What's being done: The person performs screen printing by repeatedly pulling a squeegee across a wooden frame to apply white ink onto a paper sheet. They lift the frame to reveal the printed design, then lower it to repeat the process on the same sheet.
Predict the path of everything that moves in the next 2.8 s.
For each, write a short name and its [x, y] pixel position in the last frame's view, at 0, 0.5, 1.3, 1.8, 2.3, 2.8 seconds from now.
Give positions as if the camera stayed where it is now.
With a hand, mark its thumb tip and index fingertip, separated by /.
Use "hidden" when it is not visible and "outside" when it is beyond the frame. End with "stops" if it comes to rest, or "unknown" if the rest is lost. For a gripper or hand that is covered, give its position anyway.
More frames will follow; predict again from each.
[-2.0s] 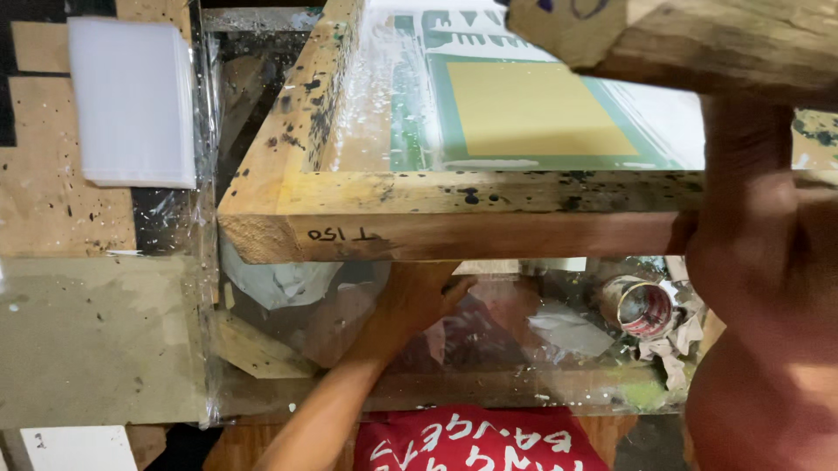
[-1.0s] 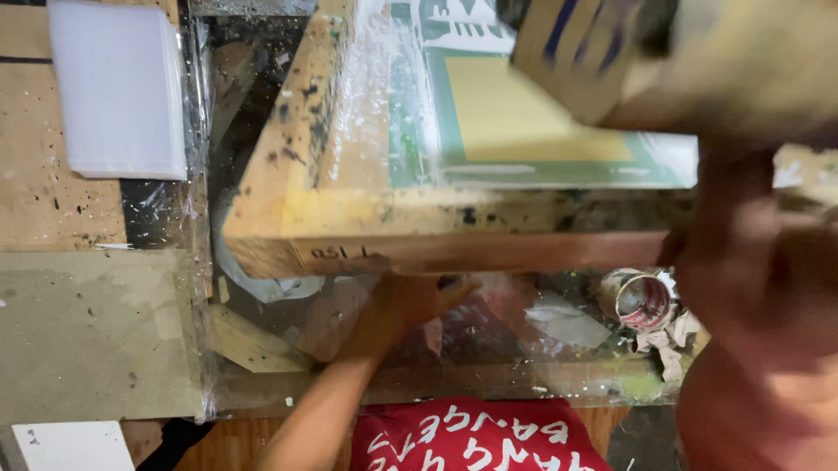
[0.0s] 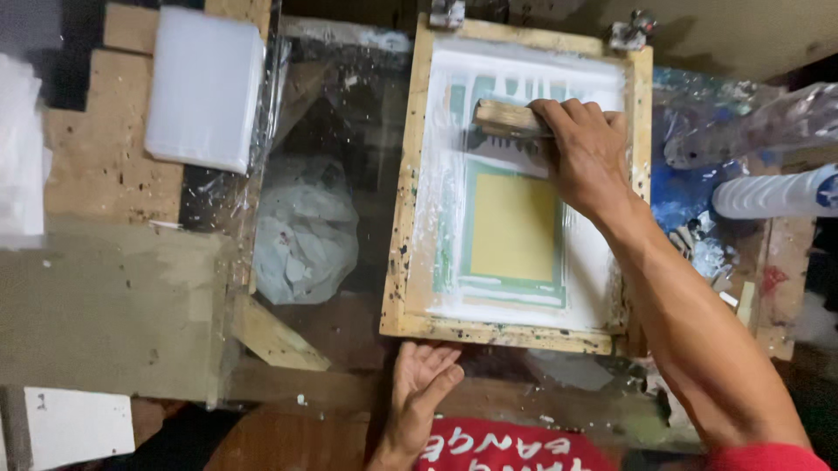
wooden squeegee: [534, 120] [526, 311] [516, 186] [505, 273] [517, 154] [506, 240]
left hand: [456, 378]/[436, 361] [458, 377]/[427, 372] [445, 358]/[438, 359] [444, 345]/[438, 344] [447, 347]/[433, 349] [453, 341]/[441, 352]
right hand: [542, 145]/[532, 123] [542, 325]/[528, 302] [535, 209]/[519, 173] [524, 284]/[503, 253] [527, 186]/[512, 141] [518, 268]/[501, 228]

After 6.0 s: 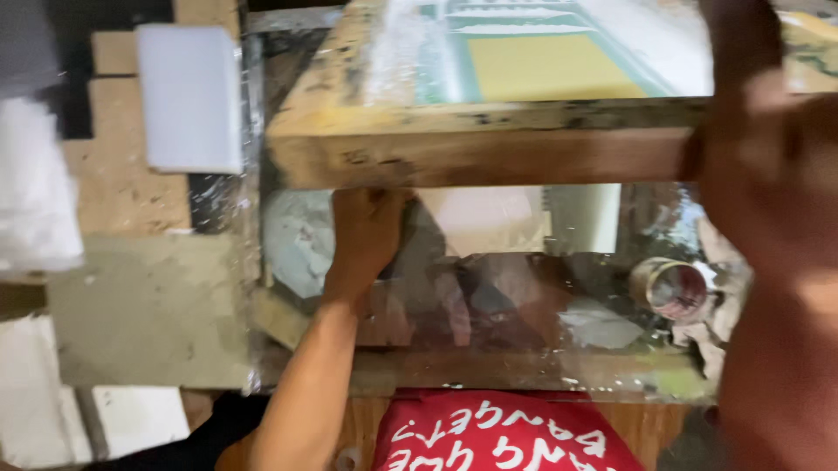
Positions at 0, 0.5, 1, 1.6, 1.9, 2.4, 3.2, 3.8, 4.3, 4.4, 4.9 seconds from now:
wooden screen printing frame: [543, 59] [514, 95] [485, 133] [518, 154] [516, 144] [513, 139] [506, 147] stops
wooden squeegee: hidden hidden [583, 215] [496, 10] [500, 93] [525, 278] [506, 219] [506, 164] [511, 243] [509, 231] [512, 223]
white-printed clear sheet: [482, 218] [232, 294] [217, 323] [217, 323] [217, 323] hidden hidden hidden hidden hidden hidden
left hand: [396, 186]/[400, 193] [153, 360]/[146, 362] [450, 365]/[417, 307] [461, 342]/[435, 315] [459, 340]/[435, 318] [460, 341]/[434, 333] [453, 318]/[438, 308] [456, 316]/[445, 316] [459, 306]/[446, 310] stops

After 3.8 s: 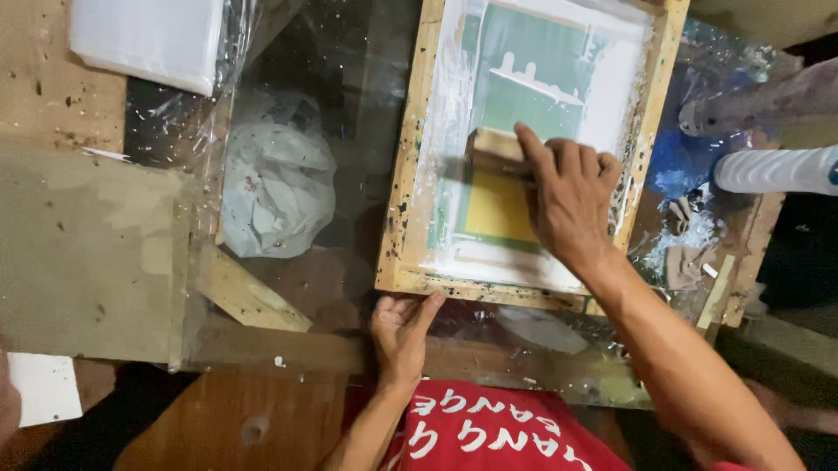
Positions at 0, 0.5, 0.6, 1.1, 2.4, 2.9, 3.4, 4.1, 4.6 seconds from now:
wooden screen printing frame: [528, 136] [527, 140] [530, 138] [528, 135] hidden [755, 13] [754, 34] [753, 66] [609, 121]
wooden squeegee: [528, 154] [513, 238] [513, 225] [521, 217] hidden outside outside outside [627, 259]
white-printed clear sheet: hidden hidden hidden hidden [544, 197] [499, 195] [496, 205] [405, 248] [255, 251]
left hand: [440, 303]/[426, 301] [448, 295]/[428, 295] [448, 295]/[427, 297] [450, 296]/[428, 295] [511, 130]/[489, 142] [469, 117]/[473, 125] [456, 82]/[470, 82] [315, 185]/[319, 163] [367, 325]/[330, 282]
right hand: [541, 179]/[528, 136] [524, 261]/[509, 213] [522, 253]/[509, 208] [521, 253]/[512, 202] unknown

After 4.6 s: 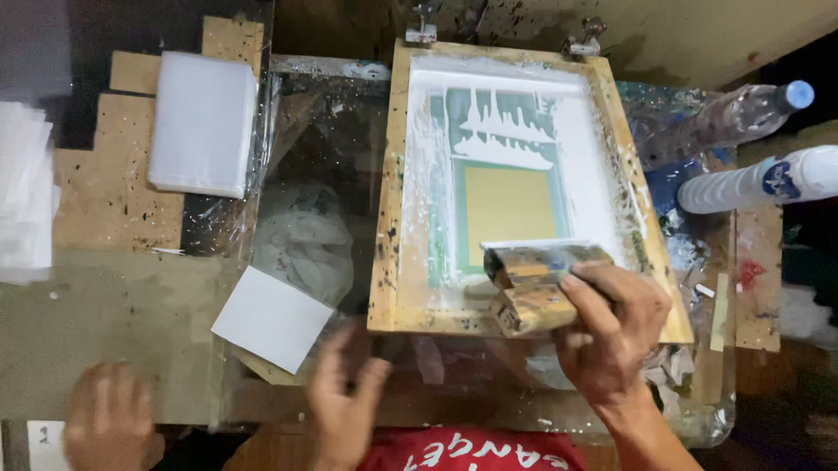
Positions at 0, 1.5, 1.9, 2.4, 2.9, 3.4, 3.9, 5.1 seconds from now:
wooden screen printing frame: [513, 183] [496, 198] [498, 198] [493, 198] [491, 204] [493, 201] [495, 195] [495, 202]
wooden squeegee: [553, 285] [498, 221] [494, 242] [492, 275] [491, 207] [492, 286] [494, 286] [488, 170]
left hand: [370, 376]/[338, 341] [451, 380]/[422, 371] [452, 359]/[416, 363] [447, 349]/[416, 337] [450, 346]/[418, 344] [459, 339]/[422, 345] [458, 340]/[419, 336] [449, 358]/[417, 352]
right hand: [583, 311]/[572, 286] [513, 236]/[495, 213] [508, 259]/[492, 222] [517, 293]/[482, 265] [497, 231]/[484, 191] [504, 309]/[481, 269] [509, 313]/[483, 277] [503, 198]/[480, 154]

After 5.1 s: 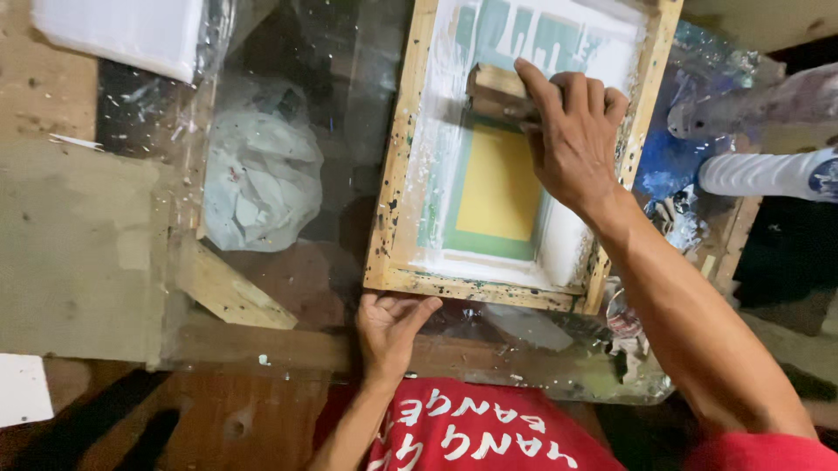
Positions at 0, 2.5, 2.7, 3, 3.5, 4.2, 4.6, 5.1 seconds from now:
wooden screen printing frame: [521, 139] [657, 75] [655, 75] [651, 75] [646, 74] [702, 85] [542, 128] [533, 131]
wooden squeegee: [530, 96] outside outside outside outside outside [591, 215] [551, 63]
white-printed clear sheet: hidden [425, 214] [326, 199] [132, 234] [135, 253] stops
left hand: [438, 308]/[402, 297] [358, 150]/[381, 139] [229, 156]/[229, 157] outside [473, 269]/[446, 227] [497, 263]/[457, 238] [443, 358]/[394, 302] [438, 334]/[415, 302]
right hand: [537, 135]/[529, 72] outside unknown

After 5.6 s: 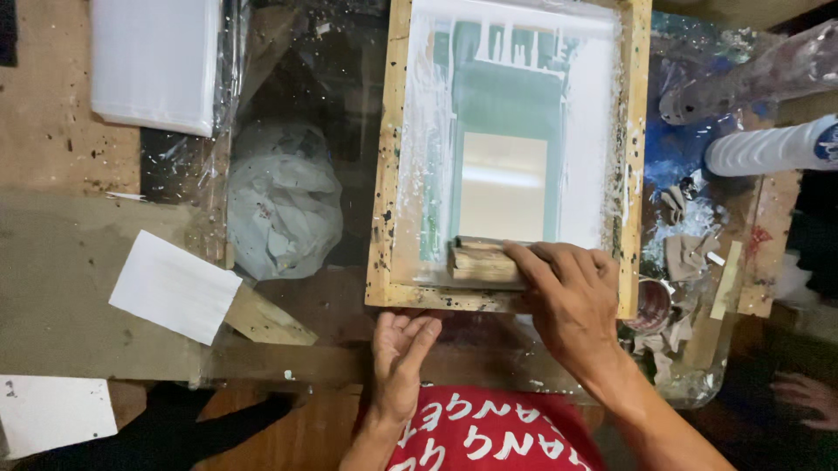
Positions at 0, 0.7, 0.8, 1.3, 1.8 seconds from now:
wooden squeegee: [513, 263] [513, 82] [513, 113] [501, 237] [507, 108]
left hand: [433, 333]/[407, 338] [435, 323]/[412, 326] [436, 314]/[417, 319] [435, 306]/[411, 312] [432, 306]/[414, 303]
right hand: [531, 274]/[512, 250] [527, 111]/[513, 69] [531, 136]/[515, 95] [522, 255]/[496, 222] [518, 138]/[505, 88]

